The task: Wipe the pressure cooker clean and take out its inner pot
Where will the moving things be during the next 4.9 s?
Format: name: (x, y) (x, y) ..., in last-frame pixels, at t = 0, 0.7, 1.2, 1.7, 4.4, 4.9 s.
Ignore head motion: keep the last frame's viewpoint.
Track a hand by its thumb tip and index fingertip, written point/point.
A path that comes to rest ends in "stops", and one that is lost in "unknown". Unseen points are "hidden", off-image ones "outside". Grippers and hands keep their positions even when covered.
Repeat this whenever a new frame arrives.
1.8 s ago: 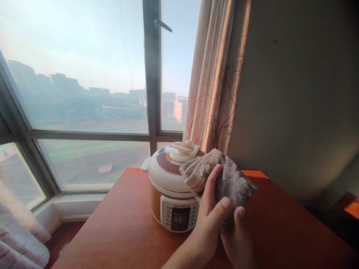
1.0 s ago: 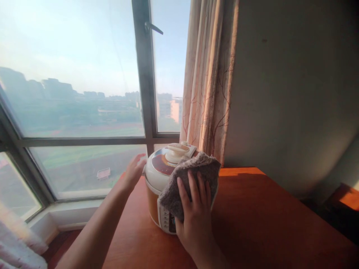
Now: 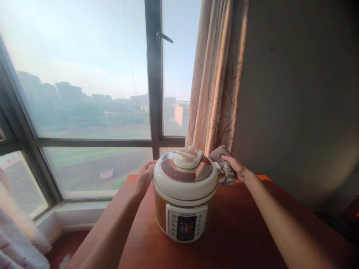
grey-brown cleaning cloth: (224, 164) (218, 181) (210, 157) hidden hidden (221, 199)
right hand: (219, 158)/(215, 163) (214, 197)/(216, 179) (208, 159)/(207, 159) unknown

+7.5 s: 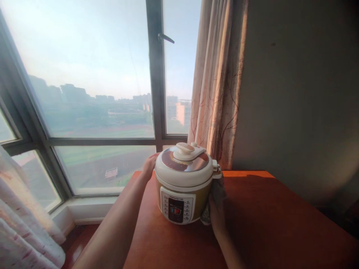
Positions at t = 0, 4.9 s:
grey-brown cleaning cloth: (215, 198) (225, 219)
left hand: (161, 158)/(164, 155) (151, 166)/(156, 162)
right hand: (210, 194)/(215, 185) (230, 211)/(222, 206)

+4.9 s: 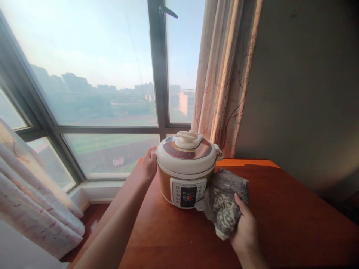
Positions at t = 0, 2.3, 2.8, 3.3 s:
grey-brown cleaning cloth: (225, 200) (179, 211) (189, 206) (197, 202)
right hand: (231, 194)/(224, 189) (179, 222)/(166, 213) unknown

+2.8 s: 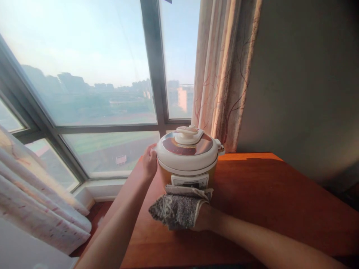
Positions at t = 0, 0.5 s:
grey-brown cleaning cloth: (191, 202) (199, 198)

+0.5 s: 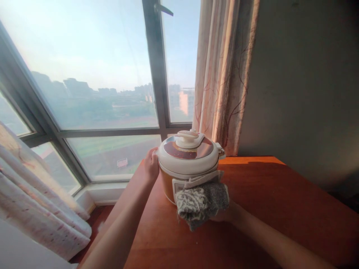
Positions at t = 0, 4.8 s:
white and gold pressure cooker: (188, 170) (199, 169)
right hand: (197, 209)/(191, 204) (230, 143)/(223, 147)

